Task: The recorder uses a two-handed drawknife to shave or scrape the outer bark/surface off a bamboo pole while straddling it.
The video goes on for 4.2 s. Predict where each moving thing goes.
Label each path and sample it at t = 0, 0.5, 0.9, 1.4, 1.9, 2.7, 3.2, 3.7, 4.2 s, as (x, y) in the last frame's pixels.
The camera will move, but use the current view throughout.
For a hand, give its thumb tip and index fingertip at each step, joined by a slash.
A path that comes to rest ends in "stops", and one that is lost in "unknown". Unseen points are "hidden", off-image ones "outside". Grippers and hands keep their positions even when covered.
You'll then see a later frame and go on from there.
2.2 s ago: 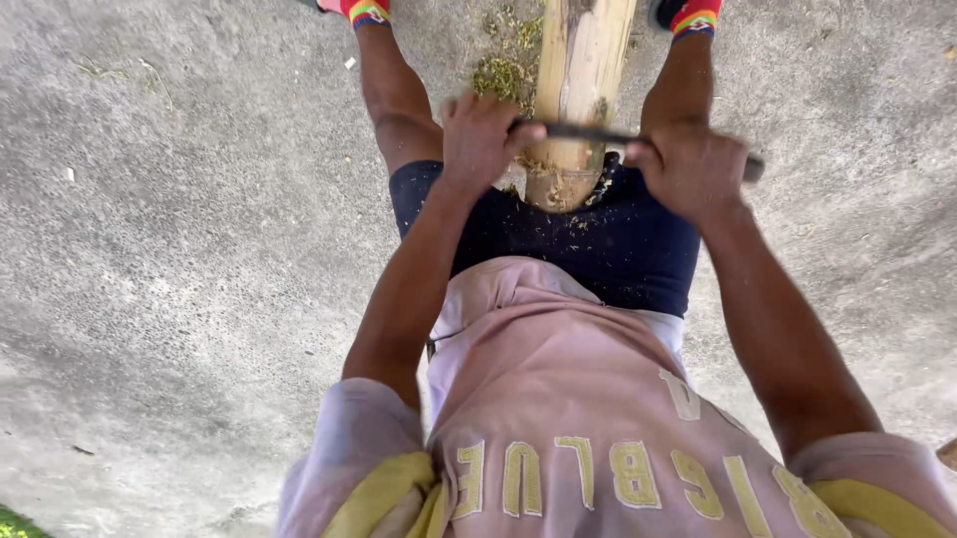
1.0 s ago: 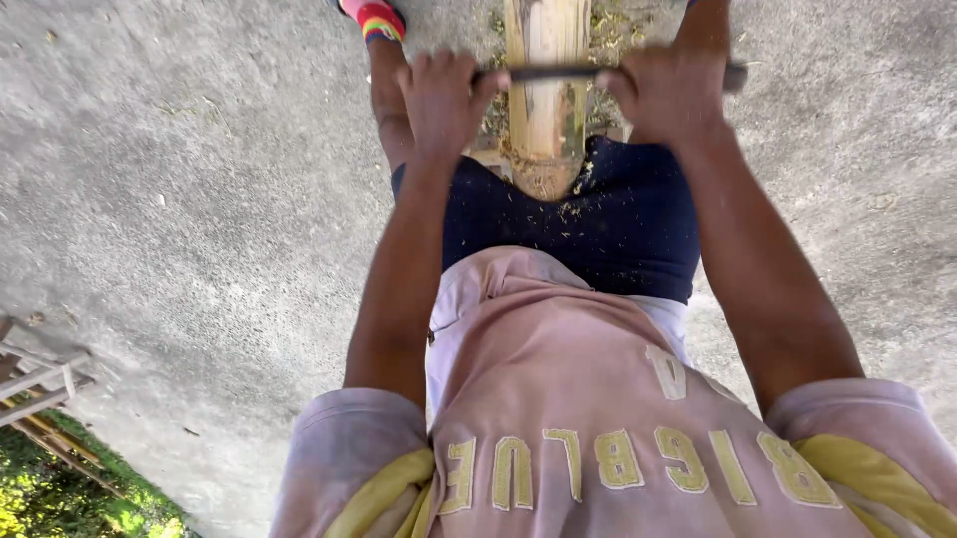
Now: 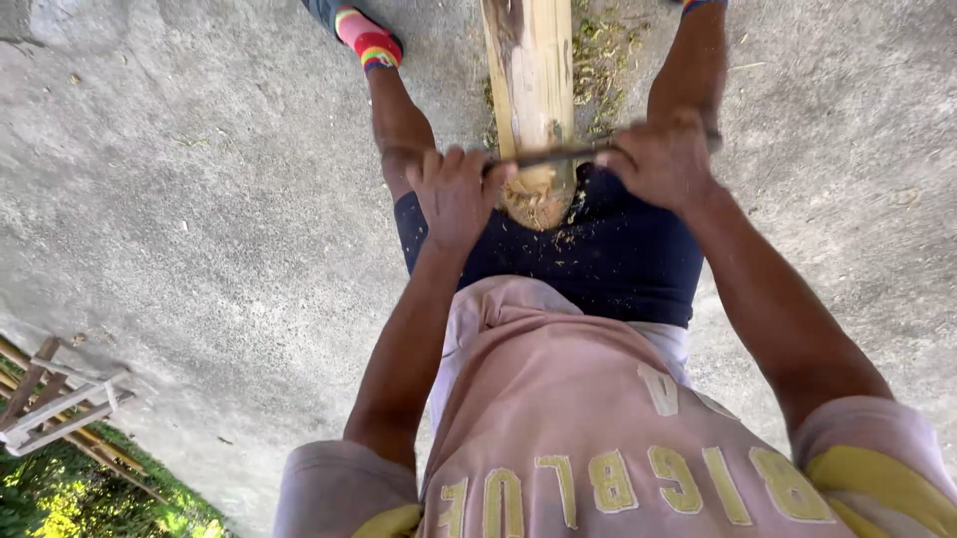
dark metal drawknife: (556, 155) (564, 182) (562, 110) (563, 36) (561, 66) (576, 4) (573, 128) outside (566, 206)
left hand: (515, 158)/(478, 162) (524, 183)/(489, 189) (518, 116)/(479, 116) (518, 52)/(472, 54) (512, 84)/(472, 75) unknown
right hand: (596, 154)/(628, 156) (604, 177)/(635, 183) (602, 111)/(632, 121) (615, 48)/(634, 35) (615, 83)/(635, 79) (622, 34)/(647, 27) (613, 128)/(641, 132) unknown

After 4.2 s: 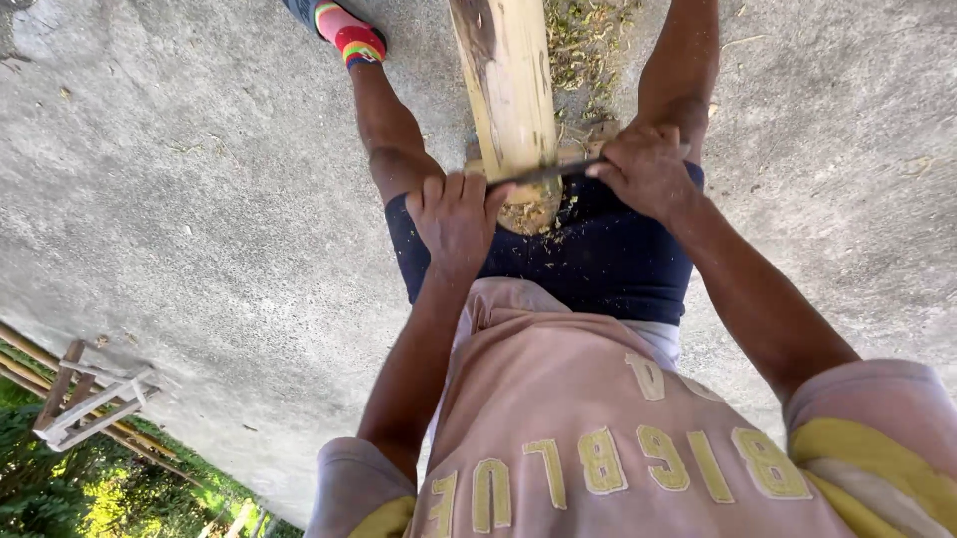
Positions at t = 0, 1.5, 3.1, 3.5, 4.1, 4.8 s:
dark metal drawknife: (550, 172) (590, 27) outside (538, 40) (539, 40) (553, 44)
thick pale bamboo pole: (508, 93) (525, 75) (505, 104) stops
left hand: (513, 188)/(481, 198) (551, 163)/(497, 113) unknown
right hand: (590, 175)/(610, 169) (587, 99)/(578, 115) outside (598, 46)/(633, 41) (587, 59)/(631, 52) (603, 76)/(657, 80)

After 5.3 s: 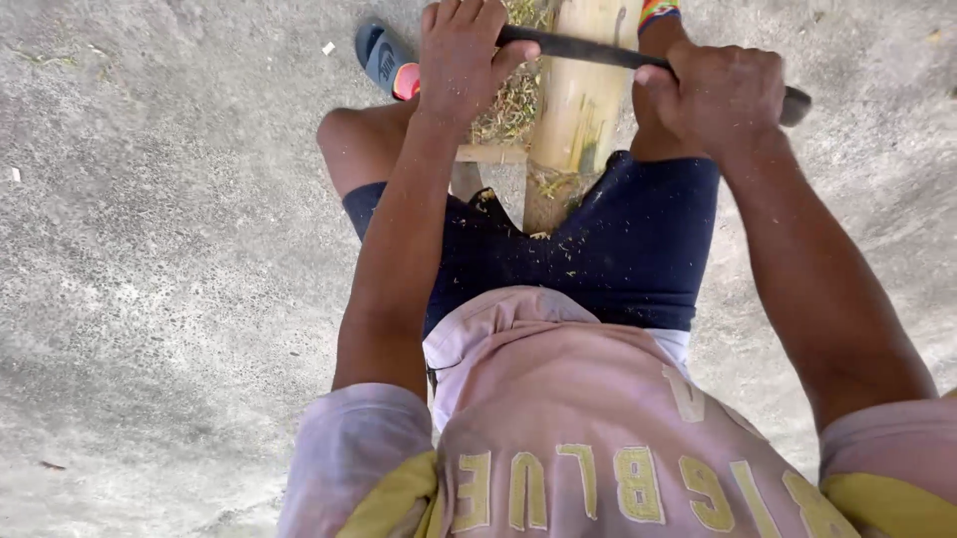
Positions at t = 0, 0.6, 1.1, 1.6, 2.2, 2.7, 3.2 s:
dark metal drawknife: (601, 54) (595, 85) (591, 62) (582, 54) (570, 118) (571, 110) (565, 148)
left hand: (541, 57)/(494, 36) (543, 88)/(504, 63) (544, 74)/(498, 56) (528, 72)/(479, 58) (529, 120)/(482, 104) (530, 112)/(484, 95) (523, 144)/(484, 137)
right hand: (643, 82)/(688, 95) (640, 104)/(687, 119) (636, 91)/(674, 103) (616, 90)/(655, 105) (609, 127)/(640, 137) (609, 121)/(638, 133) (604, 151)/(639, 160)

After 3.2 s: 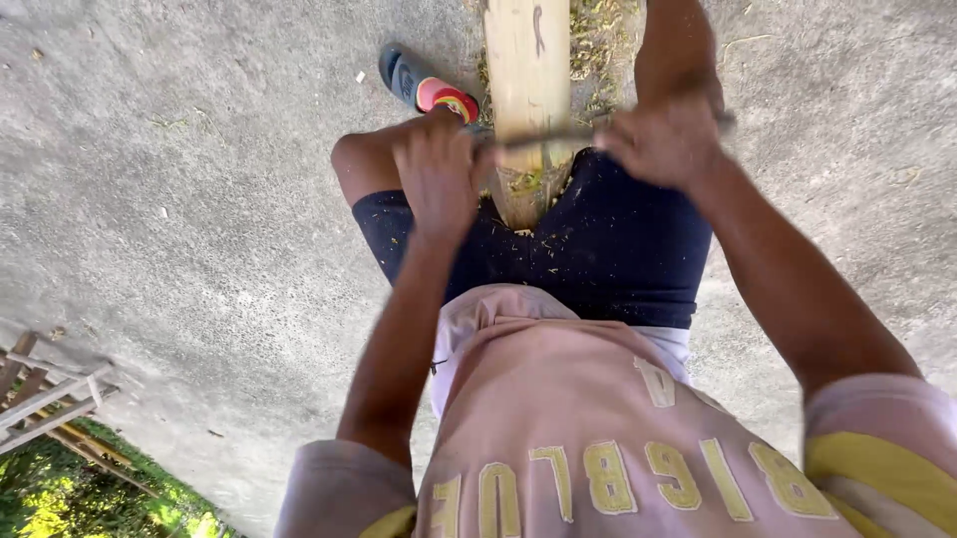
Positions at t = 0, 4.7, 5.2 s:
dark metal drawknife: (550, 139) outside (584, 148)
right hand: (597, 135)/(640, 140) outside (630, 144)/(671, 149)

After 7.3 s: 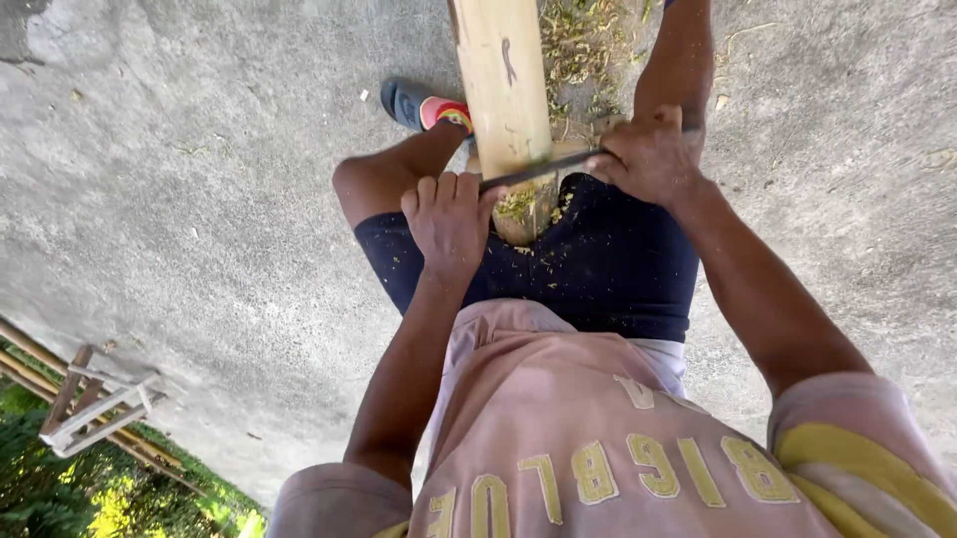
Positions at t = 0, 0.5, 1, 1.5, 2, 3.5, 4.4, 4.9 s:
dark metal drawknife: (544, 169) (544, 177) (534, 95) (561, 32) (597, 16) (536, 181) (537, 174) (545, 160)
thick pale bamboo pole: (505, 93) (505, 93) (505, 93) (485, 93) (515, 81) (474, 182) stops
left hand: (499, 182)/(468, 176) (502, 191)/(470, 194) (478, 106)/(445, 109) (545, 144)/(461, 115) (570, 164)/(499, 116) (480, 189)/(447, 186) (493, 183)/(462, 181) (487, 176)/(449, 178)
right hand: (585, 161)/(613, 161) (585, 173)/(610, 168) (574, 102)/(617, 105) (606, 85)/(642, 97) (618, 62)/(653, 89) (577, 175)/(614, 167) (582, 172)/(613, 167) (589, 160)/(621, 152)

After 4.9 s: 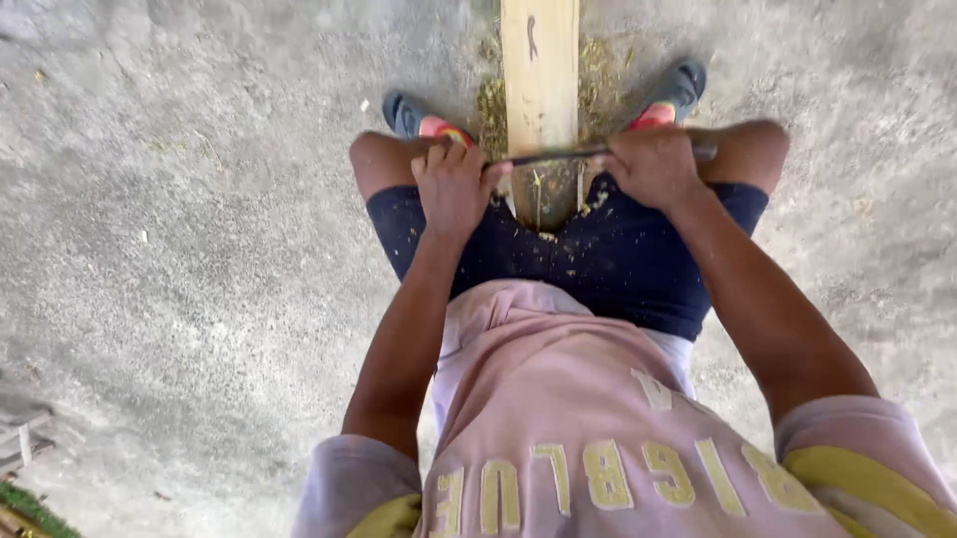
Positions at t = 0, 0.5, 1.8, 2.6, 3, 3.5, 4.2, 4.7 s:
dark metal drawknife: (556, 154) (560, 87) outside outside outside outside outside outside
left hand: (506, 157)/(469, 162) (514, 93)/(478, 98) outside outside outside outside outside outside
right hand: (594, 160)/(621, 158) (598, 101)/(630, 103) outside outside outside outside outside outside

